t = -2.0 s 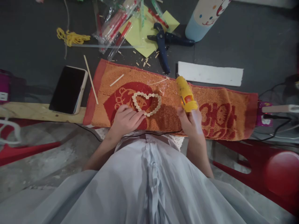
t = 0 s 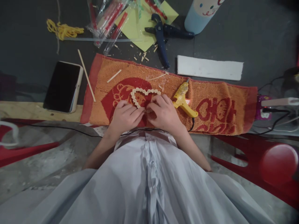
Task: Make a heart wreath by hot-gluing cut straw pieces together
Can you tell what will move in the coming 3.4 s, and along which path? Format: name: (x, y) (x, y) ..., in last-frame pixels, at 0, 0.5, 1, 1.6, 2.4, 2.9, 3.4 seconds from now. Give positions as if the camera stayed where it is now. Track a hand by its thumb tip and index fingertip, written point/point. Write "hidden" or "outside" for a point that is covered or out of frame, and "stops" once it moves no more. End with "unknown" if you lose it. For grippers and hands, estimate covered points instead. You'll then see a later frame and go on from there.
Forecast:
yellow hot glue gun: (182, 96) (181, 96) (181, 97) (233, 91) (174, 121) (174, 120) (177, 118)
right hand: (149, 111)/(148, 110) (182, 107)/(185, 101) (180, 109)/(189, 97) (232, 100)/(218, 101) (169, 129)/(170, 138) (169, 129)/(167, 134) (172, 128)/(169, 132)

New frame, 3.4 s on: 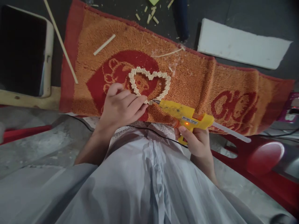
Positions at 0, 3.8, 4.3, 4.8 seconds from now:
yellow hot glue gun: (188, 115) (171, 68) (202, 70) (209, 77)
right hand: (179, 127)/(175, 130) (175, 82)/(203, 85) (206, 92)/(202, 98) unknown

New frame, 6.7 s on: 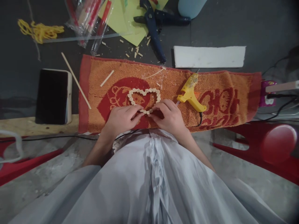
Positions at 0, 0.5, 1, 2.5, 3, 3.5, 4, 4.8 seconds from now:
right hand: (150, 113)/(152, 112) (150, 113)/(153, 112) (150, 112)/(149, 109) (150, 112)/(150, 113) (152, 114)/(153, 112) (154, 112)/(150, 109) (153, 111)/(149, 110) (154, 116)/(156, 117)

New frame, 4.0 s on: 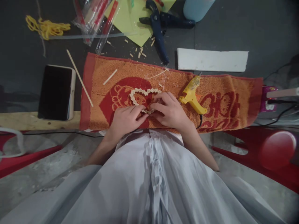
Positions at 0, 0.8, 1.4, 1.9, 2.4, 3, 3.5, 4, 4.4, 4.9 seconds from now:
left hand: (146, 115)/(143, 110) (138, 115)/(139, 112) (136, 116)/(136, 116) (143, 115)/(144, 109) (144, 115)/(145, 110) (144, 115)/(145, 111) (144, 115)/(145, 112) (144, 115)/(143, 109) stops
right hand: (154, 111)/(150, 110) (155, 117)/(157, 117) (156, 115)/(157, 117) (152, 113)/(150, 112) stops

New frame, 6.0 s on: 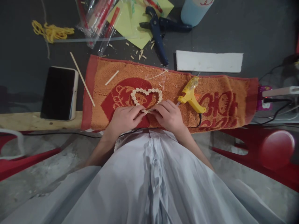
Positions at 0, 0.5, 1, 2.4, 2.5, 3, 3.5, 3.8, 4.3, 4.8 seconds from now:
yellow hot glue gun: (190, 93) (190, 93) (190, 93) (190, 93) (189, 92) (217, 88) (222, 96) (186, 108) (174, 104) (171, 103)
right hand: (153, 110)/(151, 111) (152, 112)/(150, 109) (152, 113)/(151, 109) (192, 102)/(195, 94) (193, 104)/(199, 94) (210, 95)/(209, 97) (215, 105)/(208, 110) (184, 115)/(184, 124) (175, 113)/(179, 124) (173, 111)/(179, 122)

